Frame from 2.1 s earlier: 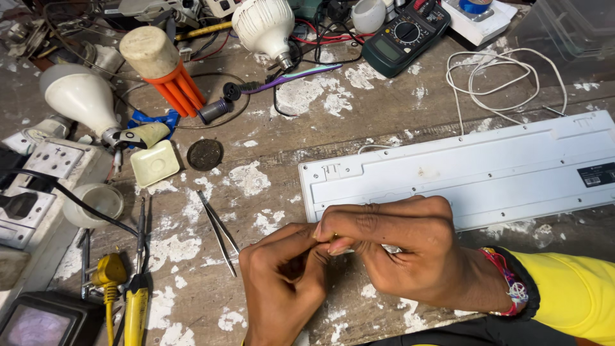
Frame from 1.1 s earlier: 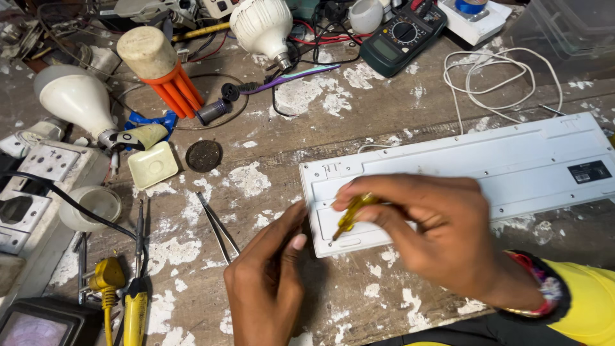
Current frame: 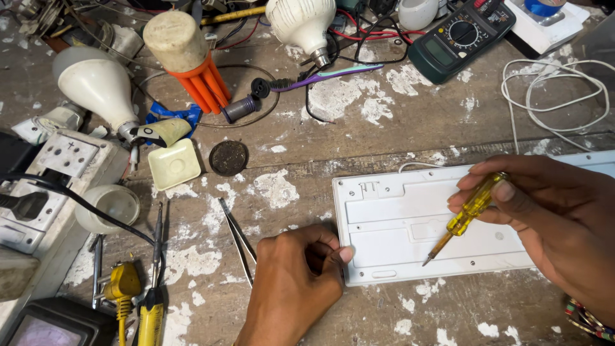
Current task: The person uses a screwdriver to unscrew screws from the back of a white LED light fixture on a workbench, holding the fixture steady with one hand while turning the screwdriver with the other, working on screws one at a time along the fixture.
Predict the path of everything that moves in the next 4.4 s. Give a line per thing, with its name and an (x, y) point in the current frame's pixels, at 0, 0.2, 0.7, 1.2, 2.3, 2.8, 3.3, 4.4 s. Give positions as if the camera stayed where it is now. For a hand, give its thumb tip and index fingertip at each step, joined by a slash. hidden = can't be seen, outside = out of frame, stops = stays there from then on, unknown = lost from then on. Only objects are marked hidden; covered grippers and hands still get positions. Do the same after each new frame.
small yellow tester screwdriver: (466, 216) (479, 209) (535, 191) outside outside outside outside outside
left hand: (342, 251)/(337, 246) (340, 252)/(333, 249) (372, 218)/(361, 187) (525, 263)/(521, 194) outside outside outside outside
right hand: (500, 188)/(479, 172) (516, 180)/(494, 162) (587, 175)/(569, 150) outside outside outside outside outside

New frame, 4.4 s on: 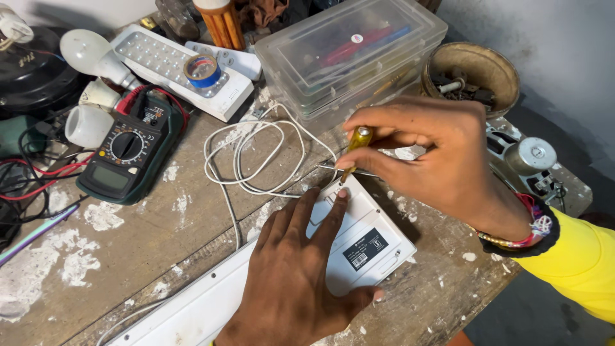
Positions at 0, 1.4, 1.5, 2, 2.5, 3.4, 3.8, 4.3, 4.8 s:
small yellow tester screwdriver: (354, 154) (348, 171) (350, 166) (343, 164) (349, 163) (346, 162) (347, 165) (344, 168) (339, 170)
left hand: (374, 299)/(338, 192) (339, 180)/(349, 158) (350, 178)/(357, 155) (337, 177)/(338, 153) (357, 195)/(338, 168) (350, 182)/(336, 160) (358, 197)/(348, 167) (341, 181)/(336, 145) (341, 185)/(341, 161)
right hand: (347, 154)/(346, 119) (352, 183)/(330, 166) (360, 171)/(333, 149) (345, 182)/(339, 140) (340, 180)/(349, 142) (348, 174)/(350, 133) (350, 176)/(349, 144) (348, 172)/(338, 149) (345, 179)/(328, 147)

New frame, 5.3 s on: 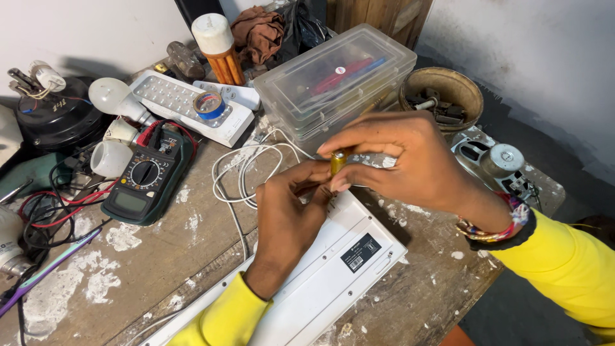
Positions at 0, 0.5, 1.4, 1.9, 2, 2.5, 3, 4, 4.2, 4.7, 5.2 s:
small yellow tester screwdriver: (336, 167) (334, 167) (338, 175) (333, 167) (324, 167) (330, 166) (313, 175) (328, 163) (327, 165) (330, 166) (396, 209)
left hand: (337, 182)/(336, 163) (347, 185)/(336, 167) (331, 186)/(337, 174) (331, 184)/(335, 164) (332, 181)/(332, 171) (335, 191)/(329, 174) (322, 187)/(325, 170) (330, 181)/(332, 165) (337, 182)/(332, 170) (340, 178)/(338, 161) (406, 234)/(396, 214)
right hand: (337, 181)/(326, 147) (330, 172)/(333, 148) (349, 179)/(318, 167) (333, 174)/(312, 145) (337, 167)/(305, 141) (328, 168)/(312, 151) (328, 168)/(289, 162) (331, 158)/(316, 140) (326, 178)/(325, 149) (338, 159)/(307, 147) (407, 202)/(382, 183)

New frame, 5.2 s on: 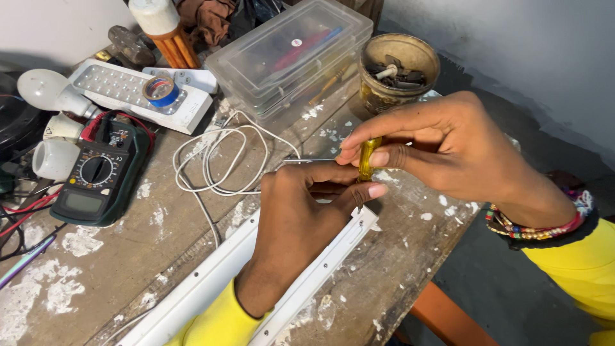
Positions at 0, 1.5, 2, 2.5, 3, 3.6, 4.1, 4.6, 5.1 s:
small yellow tester screwdriver: (366, 165) (365, 197) (374, 201) (372, 204) (368, 216) (368, 206) (371, 207) (361, 210) (365, 211)
left hand: (377, 189)/(368, 172) (358, 209)/(363, 193) (366, 211)/(366, 195) (381, 222)/(363, 200) (359, 215)/(367, 203) (360, 223)/(364, 202) (358, 223)/(360, 197) (342, 224)/(362, 203) (372, 231)/(360, 209)
right hand: (376, 157)/(350, 140) (377, 190)/(356, 182) (378, 218)/(357, 185) (377, 208)/(366, 183) (383, 215)/(356, 210) (393, 205)/(360, 182) (386, 203)/(371, 185) (384, 207)/(355, 188) (392, 202)/(359, 201)

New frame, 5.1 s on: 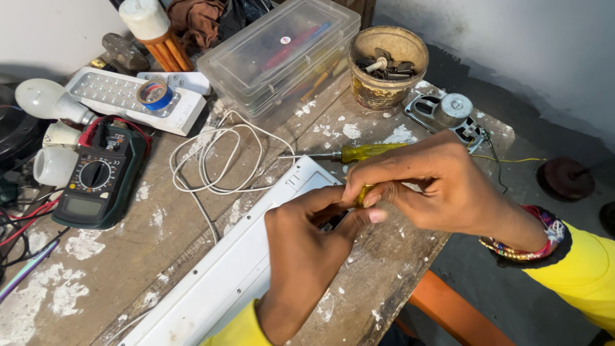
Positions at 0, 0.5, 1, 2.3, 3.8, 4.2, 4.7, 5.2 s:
left hand: (372, 216)/(359, 194) (359, 206)/(376, 189) (365, 217)/(349, 200) (356, 213)/(363, 207) (354, 211)/(367, 205) (375, 221)/(356, 200) (345, 209)/(376, 195) (347, 212)/(364, 202)
right hand: (390, 185)/(356, 185) (377, 199)/(374, 178) (373, 190)/(349, 191) (376, 205)/(346, 196) (383, 199)/(360, 186) (371, 191)/(357, 188) (371, 191)/(377, 164) (378, 207)/(354, 193)

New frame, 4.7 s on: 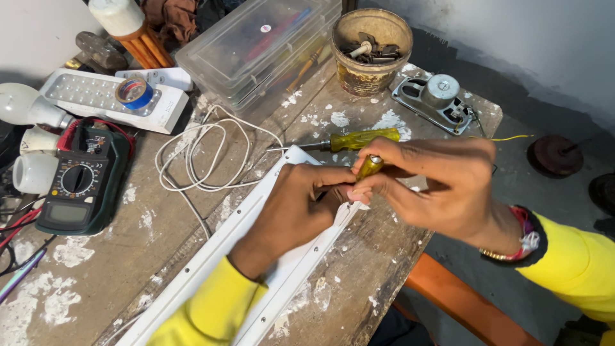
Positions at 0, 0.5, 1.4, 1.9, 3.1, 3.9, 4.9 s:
small yellow tester screwdriver: (365, 173) (363, 188) (377, 173) (363, 180) (372, 188) (359, 137) (336, 135)
left hand: (338, 195)/(368, 179) (340, 198)/(357, 187) (352, 194)/(372, 174) (355, 194)/(371, 180) (351, 204)/(365, 186) (360, 165)/(353, 135) (336, 158)/(333, 134)
right hand: (363, 174)/(367, 146) (371, 190)/(345, 177) (385, 165)/(379, 145) (383, 171)/(356, 162) (393, 176)/(364, 163) (381, 121)/(352, 105) (356, 124)/(326, 110)

